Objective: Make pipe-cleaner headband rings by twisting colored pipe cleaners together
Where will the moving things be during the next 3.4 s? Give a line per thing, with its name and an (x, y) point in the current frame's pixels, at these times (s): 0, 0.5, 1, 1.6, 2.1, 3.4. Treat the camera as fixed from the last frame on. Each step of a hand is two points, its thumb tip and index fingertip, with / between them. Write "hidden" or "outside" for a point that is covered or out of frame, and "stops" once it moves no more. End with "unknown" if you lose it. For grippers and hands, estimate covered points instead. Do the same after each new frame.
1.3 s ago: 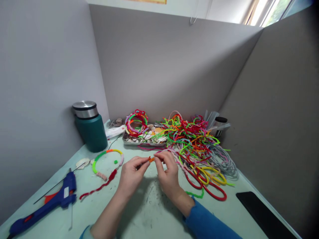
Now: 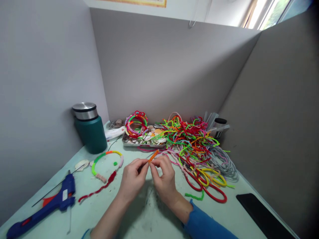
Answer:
thin grey headband ring: (152, 158) (155, 159) (158, 160) (150, 171) (150, 179) (150, 180)
right hand: (154, 165)/(151, 166) (152, 162)/(150, 163) (150, 164)/(148, 165) (159, 158)/(157, 154) (155, 160)/(153, 160) (155, 160)/(154, 161)

